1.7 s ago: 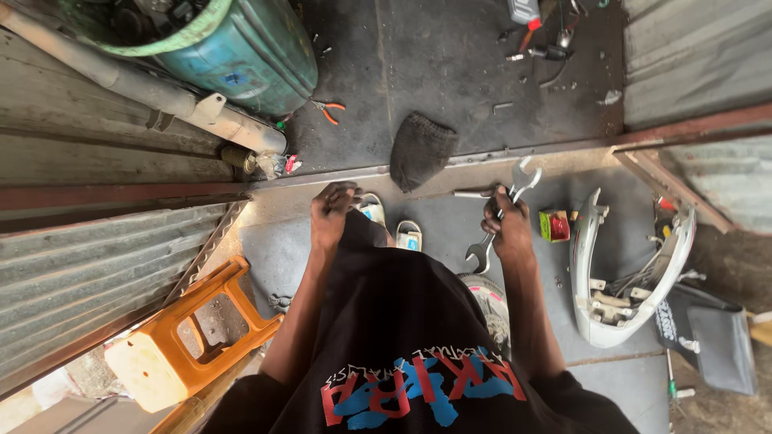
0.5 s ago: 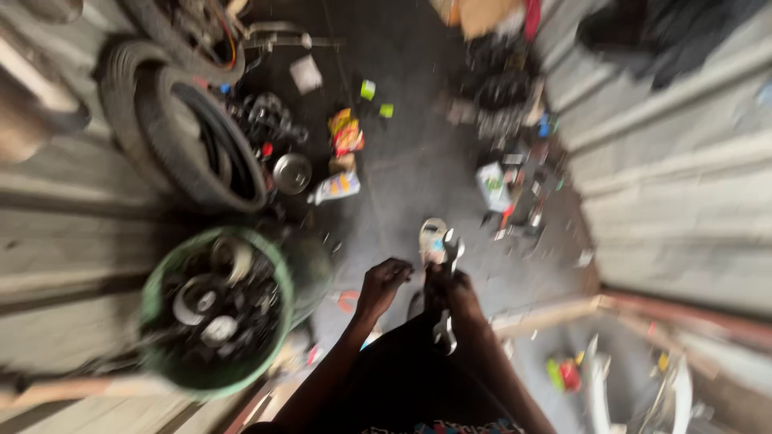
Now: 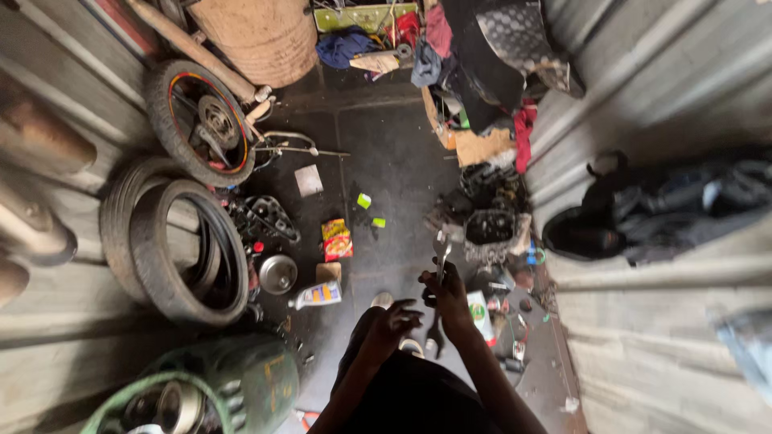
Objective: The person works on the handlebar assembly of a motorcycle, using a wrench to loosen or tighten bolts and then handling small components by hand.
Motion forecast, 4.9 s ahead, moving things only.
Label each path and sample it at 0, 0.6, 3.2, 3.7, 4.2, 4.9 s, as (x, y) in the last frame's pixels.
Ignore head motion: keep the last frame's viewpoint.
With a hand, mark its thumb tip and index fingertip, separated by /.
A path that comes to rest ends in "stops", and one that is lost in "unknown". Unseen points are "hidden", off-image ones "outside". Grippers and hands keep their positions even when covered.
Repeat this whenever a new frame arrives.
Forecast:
smaller silver open-ended wrench: (438, 293) (409, 131) outside outside hidden hidden
large silver open-ended wrench: hidden hidden hidden outside outside (423, 54)
left hand: (412, 323)/(414, 304) (403, 153)/(407, 137) outside outside outside (442, 41)/(442, 58)
right hand: (426, 276)/(430, 264) (401, 87)/(408, 82) unknown

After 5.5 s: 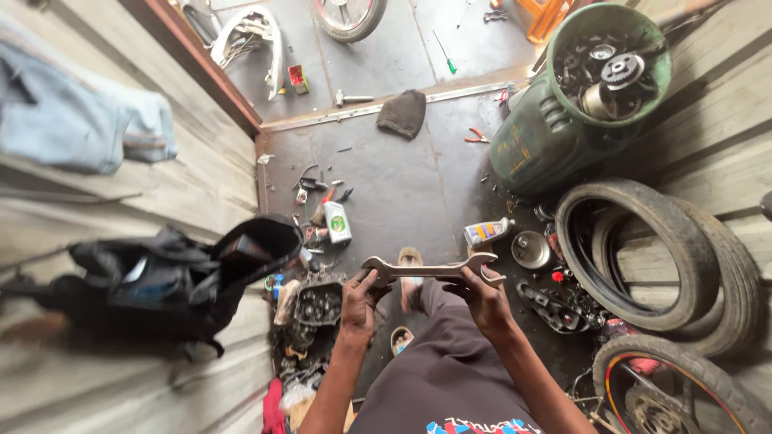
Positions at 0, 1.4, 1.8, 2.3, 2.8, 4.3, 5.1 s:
large silver open-ended wrench: (429, 271) outside outside outside outside outside outside
left hand: (373, 273)/(379, 266) outside outside outside outside outside outside
right hand: (467, 269)/(459, 267) outside outside outside outside outside outside

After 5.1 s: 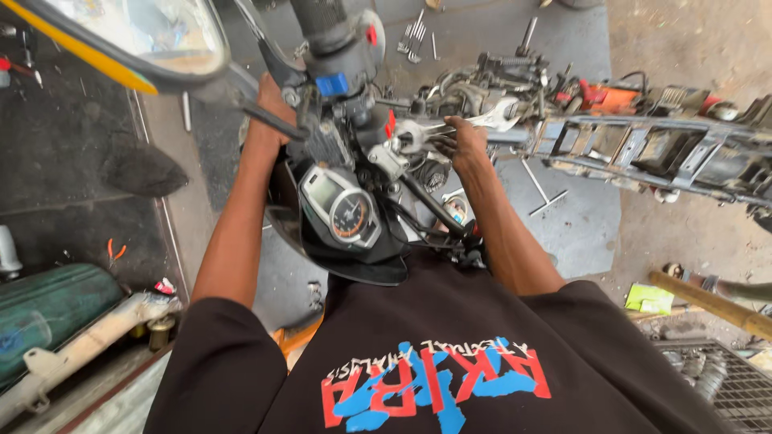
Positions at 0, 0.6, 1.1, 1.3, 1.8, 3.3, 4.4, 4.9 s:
large silver open-ended wrench: (456, 125) (439, 82) (440, 117) (442, 115) (442, 119) (453, 124) (459, 123) (447, 137)
left hand: (313, 99)/(292, 64) (309, 107)/(294, 68) (266, 79)/(277, 78) (288, 89)/(281, 77) (287, 89)/(274, 77) (426, 137)/(423, 124) (407, 141)/(409, 125) (393, 184)/(390, 152)
right hand: (451, 115)/(453, 116) (422, 87)/(430, 86) (431, 114)/(434, 117) (433, 114)/(436, 115) (434, 119)/(439, 116) (452, 112)/(447, 123) (420, 139)/(417, 129) (417, 145)/(420, 139)

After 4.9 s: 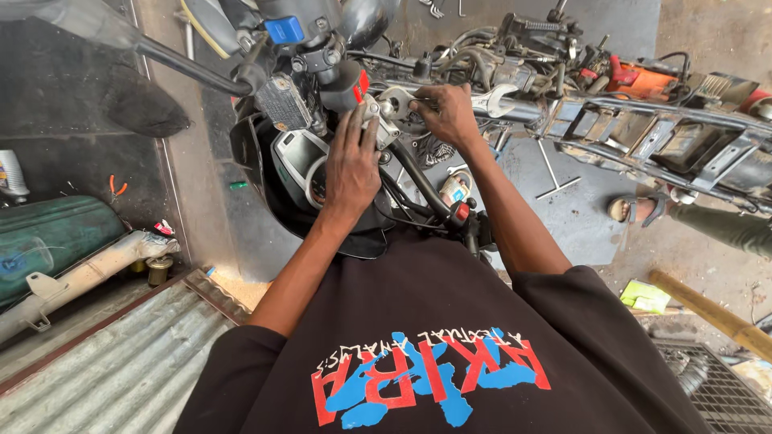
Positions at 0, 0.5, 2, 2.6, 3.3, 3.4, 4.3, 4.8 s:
large silver open-ended wrench: (446, 102) (458, 103) (448, 100) (453, 78) (399, 103) (399, 103) (403, 80) (402, 89)
left hand: (376, 149)/(375, 113) (371, 139)/(368, 102) (368, 137)/(367, 100) (367, 137)/(366, 97) (369, 139)/(366, 100) (369, 139)/(365, 101) (366, 137)/(363, 98) (362, 138)/(361, 105)
right hand: (412, 108)/(416, 102) (426, 104)/(426, 99) (413, 106)/(417, 97) (420, 95)/(420, 85) (390, 122)/(383, 96) (390, 121)/(384, 95) (381, 102)/(384, 96) (381, 98)/(386, 94)

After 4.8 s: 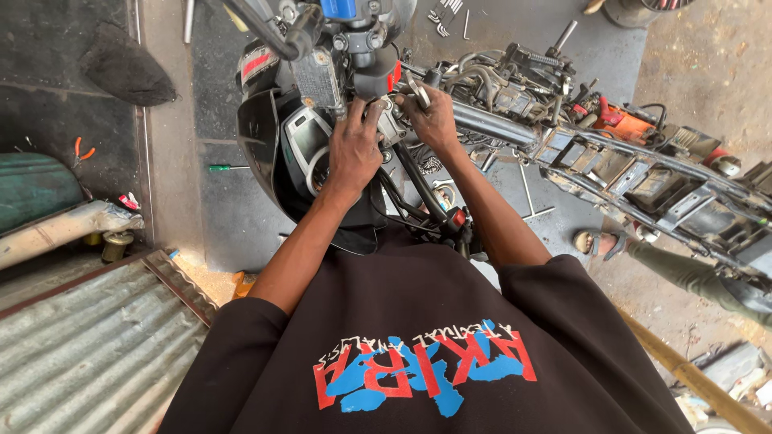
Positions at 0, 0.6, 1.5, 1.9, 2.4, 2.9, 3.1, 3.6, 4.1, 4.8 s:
large silver open-ended wrench: (416, 94) (418, 107) (412, 108) (427, 91) (415, 90) (417, 105) (418, 116) (413, 127) (415, 112) (414, 114)
right hand: (396, 99)/(400, 97) (406, 121)/(396, 101) (395, 115)/(397, 99) (404, 95)/(407, 103) (398, 97)/(403, 109) (405, 118)/(401, 102) (400, 124)/(403, 117) (412, 131)/(395, 96) (402, 121)/(394, 97) (401, 121)/(389, 97)

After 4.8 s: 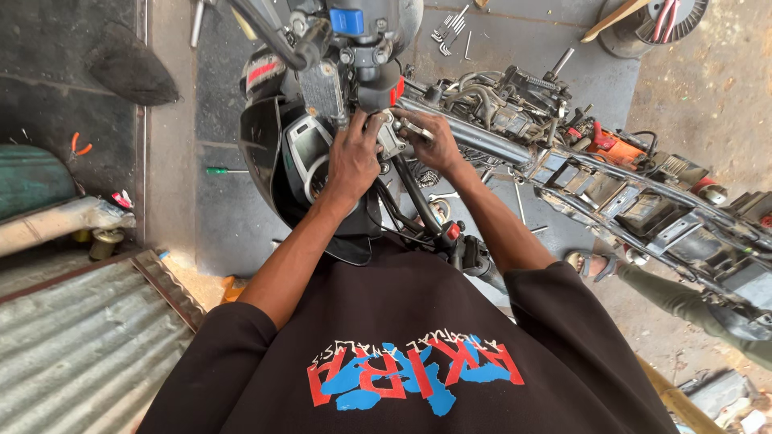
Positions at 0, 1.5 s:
large silver open-ended wrench: (414, 128) (457, 119)
right hand: (401, 134)/(391, 110) (408, 110)/(411, 98)

